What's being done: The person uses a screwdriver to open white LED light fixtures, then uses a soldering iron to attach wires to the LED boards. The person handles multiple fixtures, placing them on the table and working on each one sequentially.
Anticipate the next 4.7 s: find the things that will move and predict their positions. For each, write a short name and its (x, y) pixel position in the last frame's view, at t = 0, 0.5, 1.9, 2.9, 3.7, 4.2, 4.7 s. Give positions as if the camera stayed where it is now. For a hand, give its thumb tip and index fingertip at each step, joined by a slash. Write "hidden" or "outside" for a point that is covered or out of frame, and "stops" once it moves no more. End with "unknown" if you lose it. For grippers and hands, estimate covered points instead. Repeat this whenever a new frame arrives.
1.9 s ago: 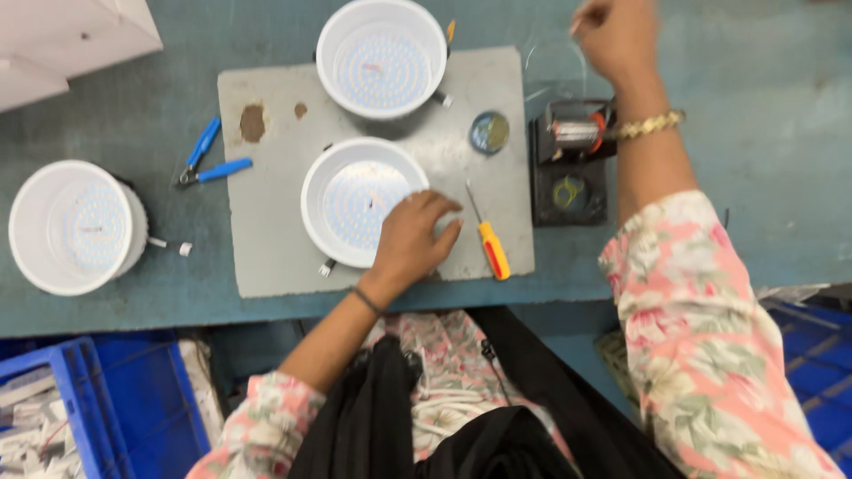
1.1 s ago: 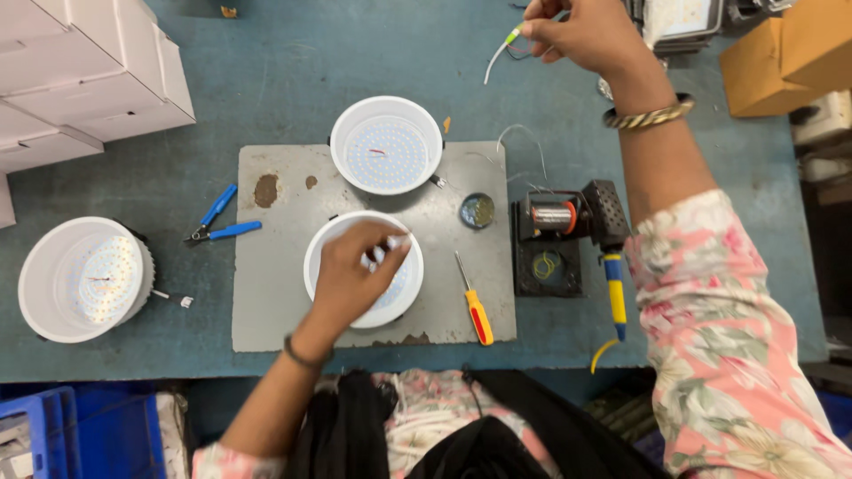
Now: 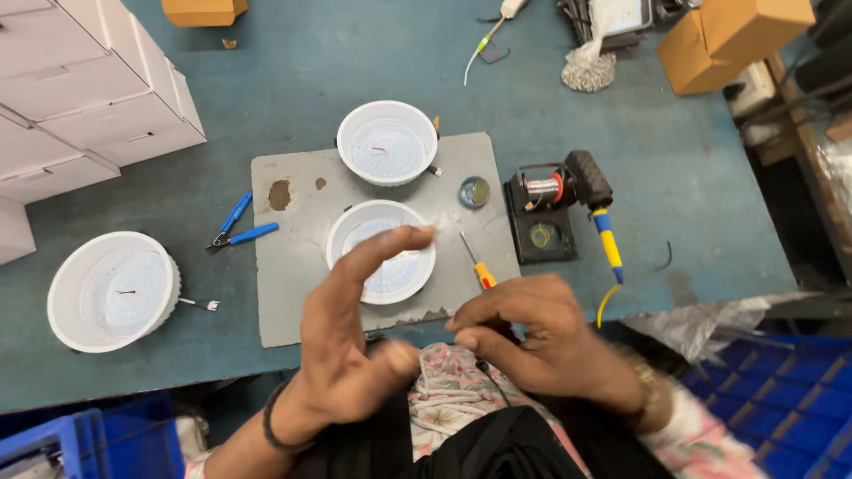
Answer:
yellow and blue soldering iron: (603, 229) (603, 229) (603, 229) (609, 288) (453, 256) (458, 266) (450, 260)
thin silver solder wire: (446, 319) (316, 356) (405, 325) (386, 357) (389, 369) stops
left hand: (382, 312)/(369, 247) (94, 210)/(117, 204) (350, 336)/(349, 328) (366, 278)/(361, 280) (371, 286)/(368, 282) stops
right hand: (461, 324)/(463, 315) (420, 379)/(421, 373) (461, 304)/(458, 308) (660, 307)/(645, 300) (477, 245)/(484, 251) (483, 266)/(498, 266) (472, 255)/(488, 258)

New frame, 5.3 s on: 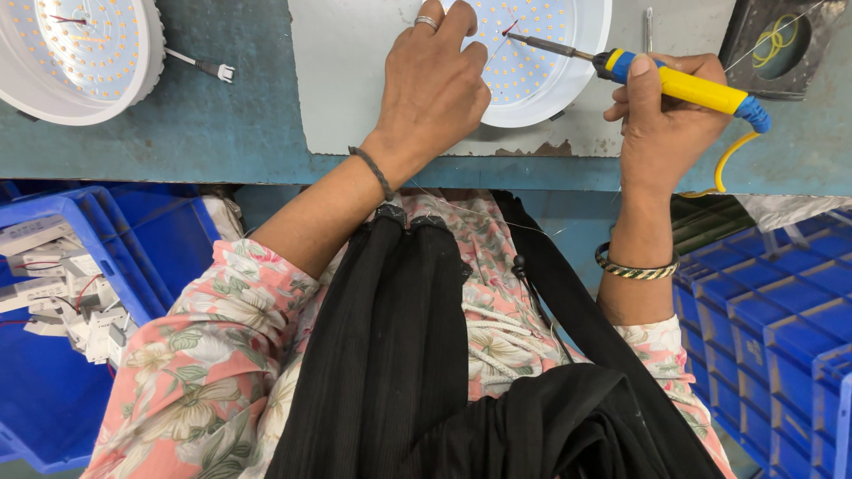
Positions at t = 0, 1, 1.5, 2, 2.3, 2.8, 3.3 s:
white round LED fixture: (519, 39) (519, 39) (519, 39) (527, 45) (528, 65) stops
yellow and blue soldering iron: (628, 68) (632, 76) (626, 74) (673, 100) (649, 139) (618, 126) (616, 119)
left hand: (471, 79)/(469, 65) (448, 72)/(443, 64) (449, 75)/(443, 69) (468, 119)/(464, 102) (469, 94)/(462, 86) (461, 88)/(460, 85) (459, 87)/(462, 82)
right hand: (644, 58)/(660, 66) (645, 69)/(666, 77) (635, 66)/(656, 73) (695, 93)/(708, 105) (661, 130)/(674, 141) (620, 125)/(640, 128) (620, 114)/(639, 121)

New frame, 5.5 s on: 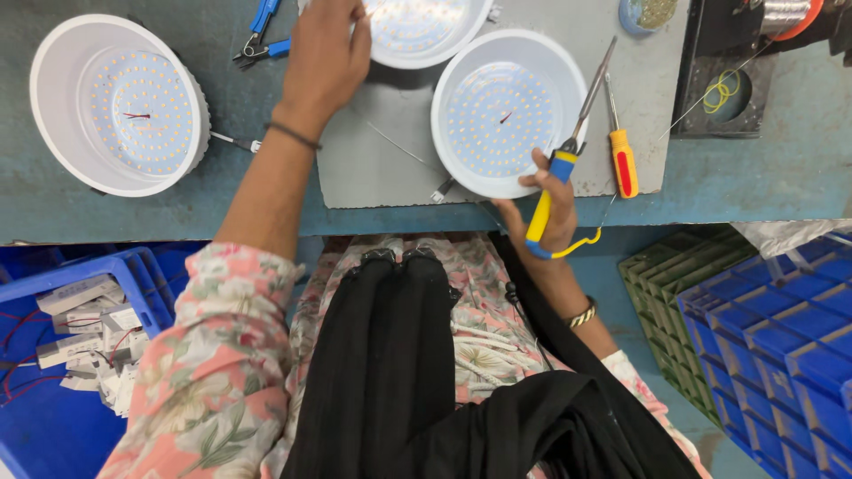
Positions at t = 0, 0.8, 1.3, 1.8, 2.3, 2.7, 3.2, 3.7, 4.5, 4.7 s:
white round LED fixture: (510, 113) (563, 25) stops
white round LED fixture: (415, 13) (457, 134) stops
yellow and blue soldering iron: (564, 160) (650, 144) (580, 150) (559, 150) (553, 147) (554, 149) (563, 163) (557, 161) (568, 161) (560, 161)
thin silver solder wire: (399, 146) (482, 231) (501, 228) stops
left hand: (362, 16)/(355, 8) (425, 203)/(422, 199) (418, 153)/(413, 152) (425, 156)/(419, 155) (420, 154)/(417, 153) (428, 148)/(422, 148) (433, 161)/(431, 160) (431, 160)/(430, 158) (433, 167)/(428, 161) (431, 176)/(427, 168)
right hand: (493, 195)/(538, 171) (638, 185)/(668, 146) (597, 142)/(599, 143) (565, 140)/(571, 140) (560, 137)/(565, 137) (563, 140)/(569, 140) (571, 153)/(577, 152) (564, 152)/(568, 151) (574, 152)/(580, 152) (567, 152)/(571, 151)

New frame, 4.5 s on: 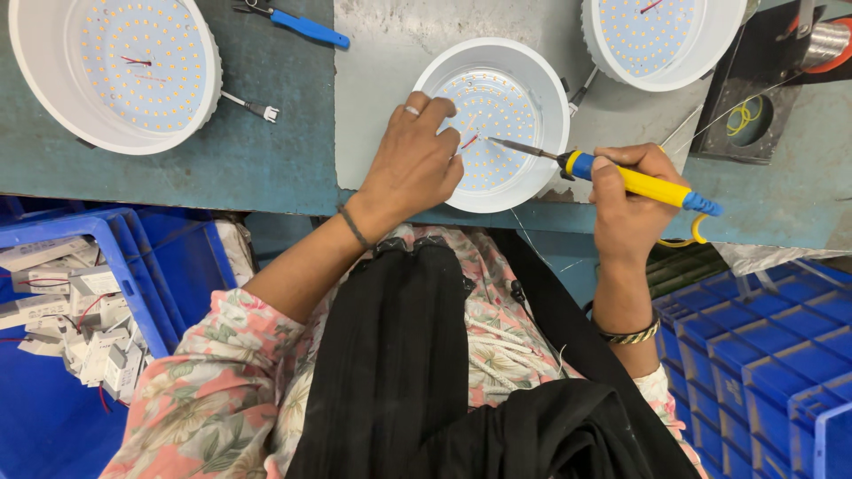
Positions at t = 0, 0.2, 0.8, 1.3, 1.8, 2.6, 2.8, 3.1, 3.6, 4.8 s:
white round LED fixture: (489, 125) (489, 125) (489, 125) (500, 121) (495, 86) (501, 45) stops
white round LED fixture: (115, 63) (115, 63) (115, 63) (134, 52) (124, 91) (482, 137) (473, 138) stops
yellow and blue soldering iron: (591, 168) (583, 166) (617, 152) (526, 127) (528, 112) (672, 153) (676, 177) (630, 203) (576, 181) (571, 174)
thin silver solder wire: (519, 224) (519, 223) (505, 225) (337, 183) (316, 211) (417, 231) (442, 236) (479, 244) (486, 247) (487, 247)
left hand: (453, 157)/(447, 149) (448, 166)/(445, 157) (392, 139)/(383, 135) (255, 124)/(249, 126) (209, 154)/(200, 153) (427, 221)/(429, 212) (420, 208)/(414, 203) (451, 173)/(442, 175) (449, 180)/(440, 181) (454, 167)/(445, 171)
right hand: (600, 159)/(605, 159) (591, 158)/(596, 158) (633, 160)/(633, 142) (489, 173)/(502, 139) (496, 155)/(503, 116) (642, 196)/(684, 155) (685, 217)/(704, 180) (663, 202)/(659, 199) (593, 175)/(599, 172) (582, 168)/(590, 168)

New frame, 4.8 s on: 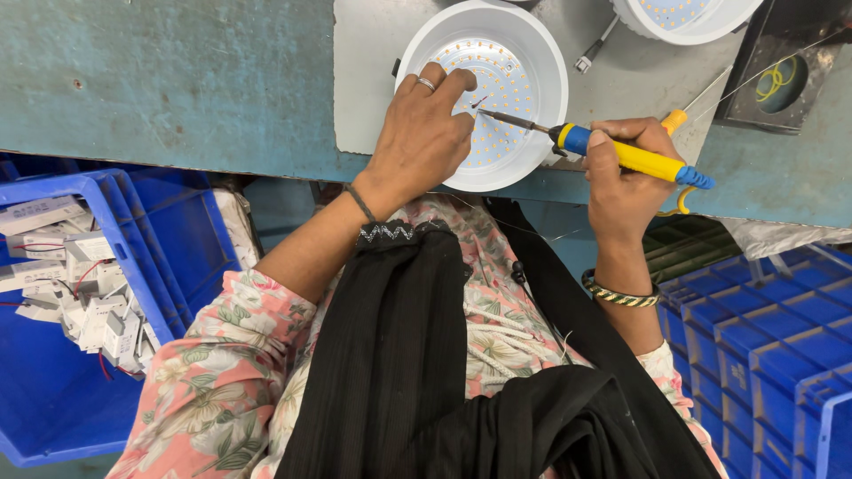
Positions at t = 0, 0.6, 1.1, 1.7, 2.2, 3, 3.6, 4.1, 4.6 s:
white round LED fixture: (481, 96) (481, 96) (481, 95) (542, 107) stops
yellow and blue soldering iron: (584, 141) (589, 145) (627, 167) (657, 188) (626, 169) (619, 166) (627, 173) (622, 165) (754, 172)
thin silver solder wire: (493, 218) (490, 216) (493, 218) (509, 221) (504, 228) (505, 228) (491, 214) (421, 180) (348, 105)
left hand: (460, 132)/(450, 136) (418, 124)/(408, 123) (416, 97)/(410, 87) (497, 163)/(493, 159) (492, 145)/(492, 141) (495, 139)/(495, 133) (449, 123)/(442, 121) (406, 101)/(404, 101) (369, 36)/(344, 6)
right hand: (598, 133)/(606, 134) (610, 138)/(617, 140) (661, 168)/(657, 166) (689, 187)/(684, 185) (648, 164)/(653, 166) (630, 160)/(638, 161) (644, 163)/(649, 166) (638, 157)/(641, 163) (768, 218)/(785, 178)

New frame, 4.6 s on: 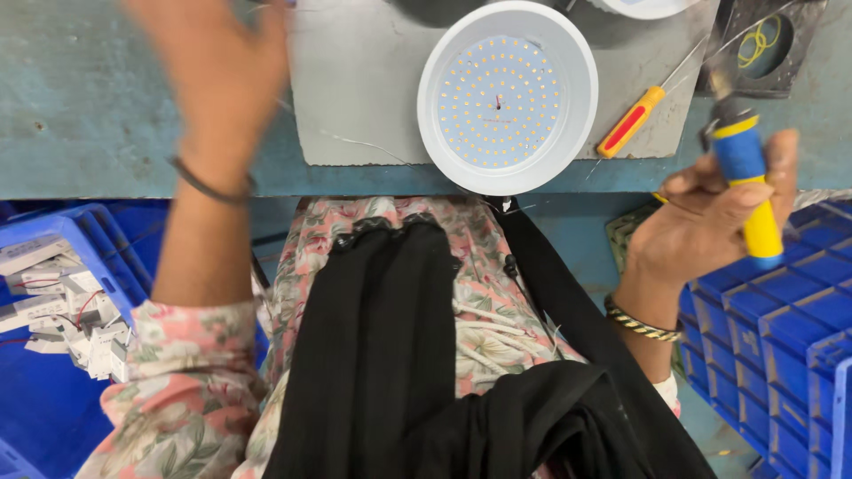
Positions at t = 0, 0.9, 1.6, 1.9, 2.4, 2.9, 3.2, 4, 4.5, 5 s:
yellow and blue soldering iron: (737, 146) (610, 121) (613, 86) (609, 82) (645, 126) (729, 123) (768, 126) outside outside outside
left hand: (325, 44)/(294, 16) (489, 112)/(488, 108) (510, 80)/(500, 85) (497, 56)/(490, 55) (474, 116)/(470, 99) (483, 116)/(486, 95) (481, 118)/(490, 88) (478, 125)/(488, 114) (488, 117)/(484, 109) (489, 113)/(481, 108)
right hand: (753, 195)/(772, 148) (542, 148)/(582, 129) (540, 102)/(597, 65) (542, 116)/(592, 77) (572, 164)/(619, 144) (639, 152)/(704, 131) (670, 148)/(737, 130) outside (656, 24)/outside outside

